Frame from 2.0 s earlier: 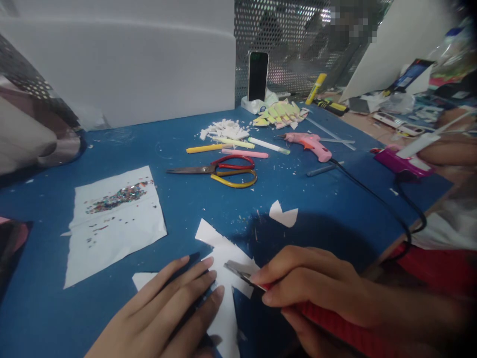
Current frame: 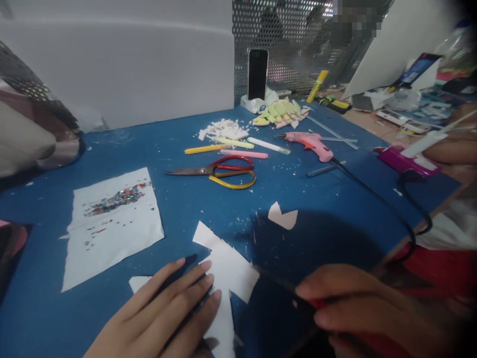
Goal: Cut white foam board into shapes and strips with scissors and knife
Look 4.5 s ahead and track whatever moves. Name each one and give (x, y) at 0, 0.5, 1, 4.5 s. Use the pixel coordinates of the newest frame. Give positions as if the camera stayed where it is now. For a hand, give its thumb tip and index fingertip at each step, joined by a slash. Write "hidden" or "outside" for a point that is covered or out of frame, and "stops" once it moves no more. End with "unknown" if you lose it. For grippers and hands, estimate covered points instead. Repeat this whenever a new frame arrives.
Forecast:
red utility knife: (347, 320) (380, 325) outside (395, 322)
large jagged white foam board piece: (225, 272) (227, 283) (240, 300) (219, 290)
left hand: (205, 335)/(223, 304) outside/(230, 302) (203, 331)/(242, 295) (162, 339)/(189, 331)
right hand: (328, 323)/(316, 317) (348, 348)/(313, 320) outside (326, 298)/(316, 314)

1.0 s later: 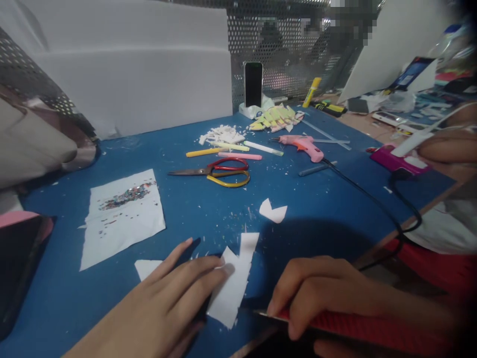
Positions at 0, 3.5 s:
red utility knife: (354, 327) (338, 278)
large jagged white foam board piece: (230, 281) (212, 274)
left hand: (194, 302)/(229, 274) (160, 309)/(184, 305)
right hand: outside/(294, 348) (291, 267)/(282, 279)

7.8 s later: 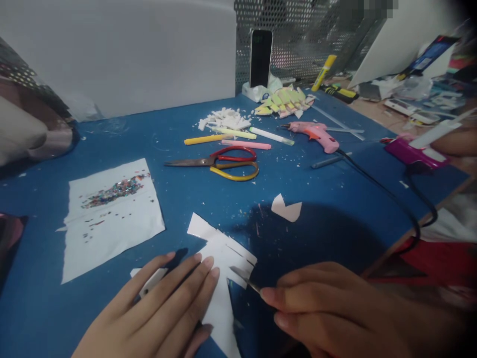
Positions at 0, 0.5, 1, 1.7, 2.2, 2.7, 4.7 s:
red utility knife: (317, 343) (319, 346) (366, 348) (314, 353) outside outside (301, 261)
left hand: (204, 310)/(220, 280) (201, 307)/(220, 280) (199, 312)/(220, 288) (192, 313)/(216, 289) (195, 317)/(216, 289) (190, 316)/(216, 289) unknown
right hand: (301, 334)/(278, 323) (329, 342)/(298, 334) (324, 332)/(312, 336) (277, 326)/(261, 322) (287, 351)/(273, 341) outside/(284, 354) (266, 260)/(258, 267)

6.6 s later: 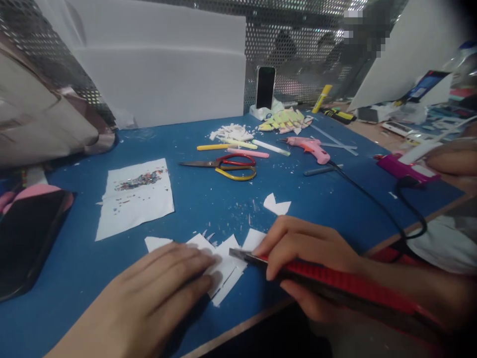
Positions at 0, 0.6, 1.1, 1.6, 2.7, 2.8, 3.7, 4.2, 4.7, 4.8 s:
red utility knife: (335, 281) (295, 310) (284, 310) (291, 318) (236, 201) (231, 191) (208, 192) stops
large jagged white foam board piece: (225, 261) (220, 257) (220, 257) (220, 257) (220, 257) (220, 257) (220, 257) (215, 256) (210, 239) (207, 227)
left hand: (179, 291)/(216, 282) (205, 321)/(227, 290) unknown
right hand: (279, 284)/(270, 279) (260, 290)/(251, 292) (267, 310)/(254, 298) (279, 326)/(261, 313) (247, 197)/(226, 192) (234, 198)/(220, 189) (247, 243)/(239, 248) (232, 254)/(223, 247) (240, 248)/(227, 228) (235, 233)/(224, 218)

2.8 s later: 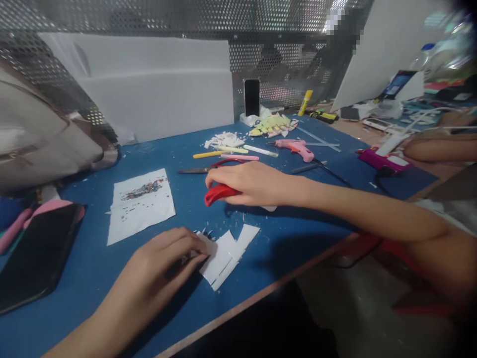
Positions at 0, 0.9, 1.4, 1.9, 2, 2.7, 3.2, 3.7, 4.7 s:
red utility knife: (224, 192) (202, 195) stops
large jagged white foam board piece: (219, 254) (219, 254) (214, 251) (208, 236) (206, 226) (192, 189) (195, 193) (196, 196) (186, 195)
left hand: (204, 260)/(213, 260) (201, 200)/(201, 205) (230, 133)/(228, 126) (207, 210)/(210, 206) (206, 214)/(209, 209) (198, 187)/(197, 181) (201, 189)/(192, 195) (203, 191)/(196, 197) (193, 191)/(185, 196)
right hand: (227, 198)/(214, 190) (238, 234)/(232, 239) (227, 245)/(219, 240) (234, 240)/(221, 223) (228, 226)/(218, 214) (210, 195)/(209, 191) (201, 210)/(198, 203) (208, 209)/(203, 205) (208, 206)/(214, 215)

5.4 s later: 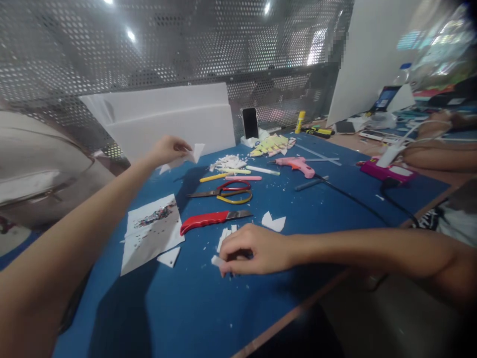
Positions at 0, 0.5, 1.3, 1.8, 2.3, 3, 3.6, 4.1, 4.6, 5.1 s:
large jagged white foam board piece: (183, 157) (189, 159) (200, 163) stops
white foam strip: (219, 263) (222, 264) (225, 273) (214, 267) stops
white foam strip: (234, 230) (234, 230) (234, 230) (241, 236) (241, 233) (240, 233) (238, 230) stops
white foam strip: (227, 235) (227, 235) (227, 235) (237, 241) (237, 237) (237, 244) (221, 228) (225, 227) (220, 221) (218, 219)
white foam strip: (221, 240) (221, 240) (221, 240) (234, 243) (233, 241) (234, 251) (215, 232) (210, 231) (213, 233) (204, 219)
left hand: (192, 151)/(190, 150) (214, 172)/(223, 169) (215, 267)/(217, 275) (216, 235)/(217, 237) (218, 240)/(219, 243) (218, 239)/(219, 243) (215, 230)/(209, 236) (211, 229)/(204, 234) (218, 227)/(214, 229) (203, 215)/(204, 215)
right hand: (222, 275)/(226, 278) (229, 280)/(208, 253) (230, 228)/(225, 227) (222, 229)/(225, 228) (228, 232)/(230, 227) (242, 264)/(235, 237) (216, 232)/(215, 224) (221, 228)/(215, 220) (210, 217)/(213, 220) (206, 204)/(210, 208)

